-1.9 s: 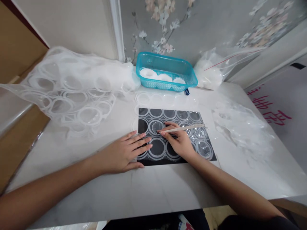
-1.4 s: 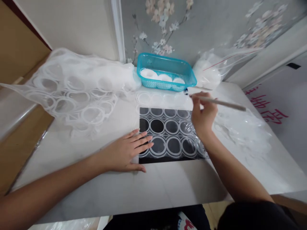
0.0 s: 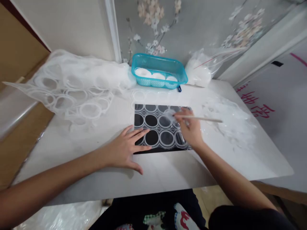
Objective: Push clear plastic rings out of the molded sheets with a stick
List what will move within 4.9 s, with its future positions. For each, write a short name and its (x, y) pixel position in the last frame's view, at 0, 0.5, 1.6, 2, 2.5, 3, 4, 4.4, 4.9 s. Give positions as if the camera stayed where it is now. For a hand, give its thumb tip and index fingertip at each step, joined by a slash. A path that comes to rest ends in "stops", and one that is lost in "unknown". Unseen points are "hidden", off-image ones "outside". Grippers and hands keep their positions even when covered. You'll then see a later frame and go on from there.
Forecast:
thin white stick tool: (199, 118) (185, 123) (179, 133) (200, 133) (192, 145) (193, 145) (198, 121) stops
bunch of clear plastic discs: (170, 116) (165, 123) (164, 123) (173, 127) (167, 138) (167, 138) (179, 118) stops
left hand: (142, 174)/(153, 147) (163, 154)/(167, 134) (159, 162)/(168, 136) (151, 170)/(167, 144) (148, 170)/(164, 146) unknown
right hand: (179, 114)/(174, 115) (169, 124)/(165, 126) (168, 127)/(164, 127) (180, 128)/(175, 128) (171, 144)/(167, 145) (172, 144)/(167, 144) (182, 122)/(178, 124) stops

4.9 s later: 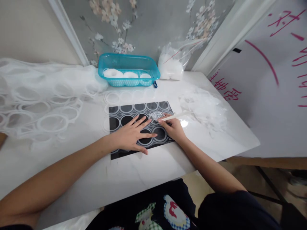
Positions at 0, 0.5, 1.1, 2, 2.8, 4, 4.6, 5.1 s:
thin white stick tool: (173, 117) (174, 116) (172, 118) (187, 124) (173, 119) (180, 140) stops
bunch of clear plastic discs: (156, 117) (156, 118) (156, 118) (163, 120) (157, 116) (159, 133) stops
right hand: (159, 120)/(156, 122) (159, 120)/(156, 122) (159, 121)/(156, 123) (168, 125)/(165, 129) (157, 122)/(154, 124) (163, 139)/(159, 140) stops

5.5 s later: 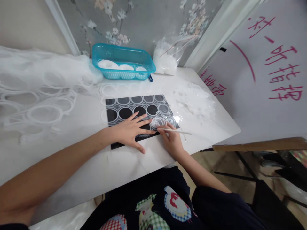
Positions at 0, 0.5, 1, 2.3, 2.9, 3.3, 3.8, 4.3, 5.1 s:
thin white stick tool: (174, 131) (194, 118) (191, 121) (180, 104) (179, 106) (170, 116) (215, 97) (227, 103) (126, 108)
bunch of clear plastic discs: (156, 123) (172, 112) (172, 119) (165, 105) (164, 106) (163, 107) (196, 99) hidden hidden
left hand: (145, 154)/(155, 132) (144, 154)/(155, 133) (165, 145)/(168, 129) (164, 137)/(162, 121) (163, 136)/(162, 120) (163, 140)/(162, 120) (162, 131)/(161, 119) (215, 88)/(214, 82) (115, 138)/(117, 128)
right hand: (159, 130)/(154, 131) (182, 111)/(178, 112) (176, 122)/(171, 123) (166, 107)/(163, 112) (166, 108)/(163, 110) (167, 107)/(163, 108) (204, 93)/(201, 98) (216, 95)/(212, 94) (110, 119)/(110, 122)

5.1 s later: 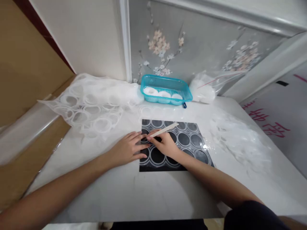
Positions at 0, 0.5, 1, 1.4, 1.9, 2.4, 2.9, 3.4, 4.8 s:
thin white stick tool: (162, 131) (163, 134) (203, 105) (177, 138) (177, 140) (224, 118) (190, 138) (191, 141) (188, 146)
bunch of clear plastic rings: (145, 135) (145, 137) (179, 94) (156, 135) (156, 136) (199, 110) (171, 137) stops
left hand: (146, 156)/(149, 146) (146, 156)/(150, 146) (147, 160)/(151, 146) (152, 164)/(152, 147) (151, 176)/(155, 152) (150, 176)/(155, 151) (167, 175)/(170, 149) stops
right hand: (147, 138)/(146, 140) (148, 140)/(145, 141) (180, 101)/(173, 101) (160, 141)/(157, 142) (160, 141)/(157, 141) (201, 116)/(195, 115) (173, 138)/(170, 140) (174, 140)/(170, 142) (171, 145)/(167, 144)

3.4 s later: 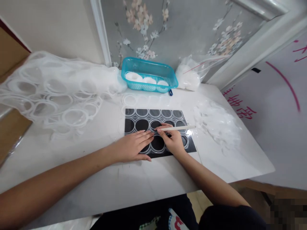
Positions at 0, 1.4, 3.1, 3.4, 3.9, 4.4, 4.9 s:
thin white stick tool: (175, 128) (172, 134) (225, 103) (199, 128) (193, 132) (222, 115) (226, 152)
bunch of clear plastic rings: (155, 125) (157, 126) (200, 108) (179, 123) (178, 123) (195, 114) (190, 139)
left hand: (151, 162)/(155, 139) (152, 162)/(155, 138) (162, 163)/(165, 138) (162, 163)/(165, 138) (162, 161)/(164, 138) (163, 163)/(167, 139) (171, 172)/(171, 148)
right hand: (158, 130)/(155, 131) (156, 135)/(152, 133) (199, 109)/(191, 109) (180, 128)/(176, 131) (180, 130)/(175, 129) (206, 111)/(199, 114) (201, 141)/(196, 140)

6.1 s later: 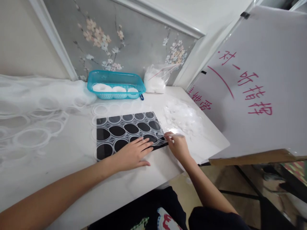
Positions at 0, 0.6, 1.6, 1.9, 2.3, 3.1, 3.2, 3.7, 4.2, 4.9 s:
thin white stick tool: (177, 135) (178, 141) (193, 127) (176, 140) (192, 140) (178, 145) (173, 145) (176, 142) (196, 151) (175, 159)
bunch of clear plastic rings: (161, 135) (160, 137) (170, 123) (151, 144) (168, 138) (165, 137) (167, 138) (164, 138) (170, 150) (155, 159)
left hand: (150, 165)/(153, 149) (154, 171)/(158, 149) (154, 174)/(157, 151) (153, 177)/(153, 154) (158, 153)/(159, 146) (165, 132)/(165, 133) (167, 134)/(168, 131) (146, 114)/(146, 111) (149, 133)/(150, 127) (149, 162)/(162, 156)
right hand: (167, 136)/(163, 138) (163, 141)/(160, 143) (179, 121)/(174, 123) (159, 138)/(155, 140) (176, 136)/(174, 136) (165, 142)/(160, 143) (164, 143)/(159, 143) (164, 142)/(160, 144) (185, 149)/(182, 147) (170, 158)/(167, 158)

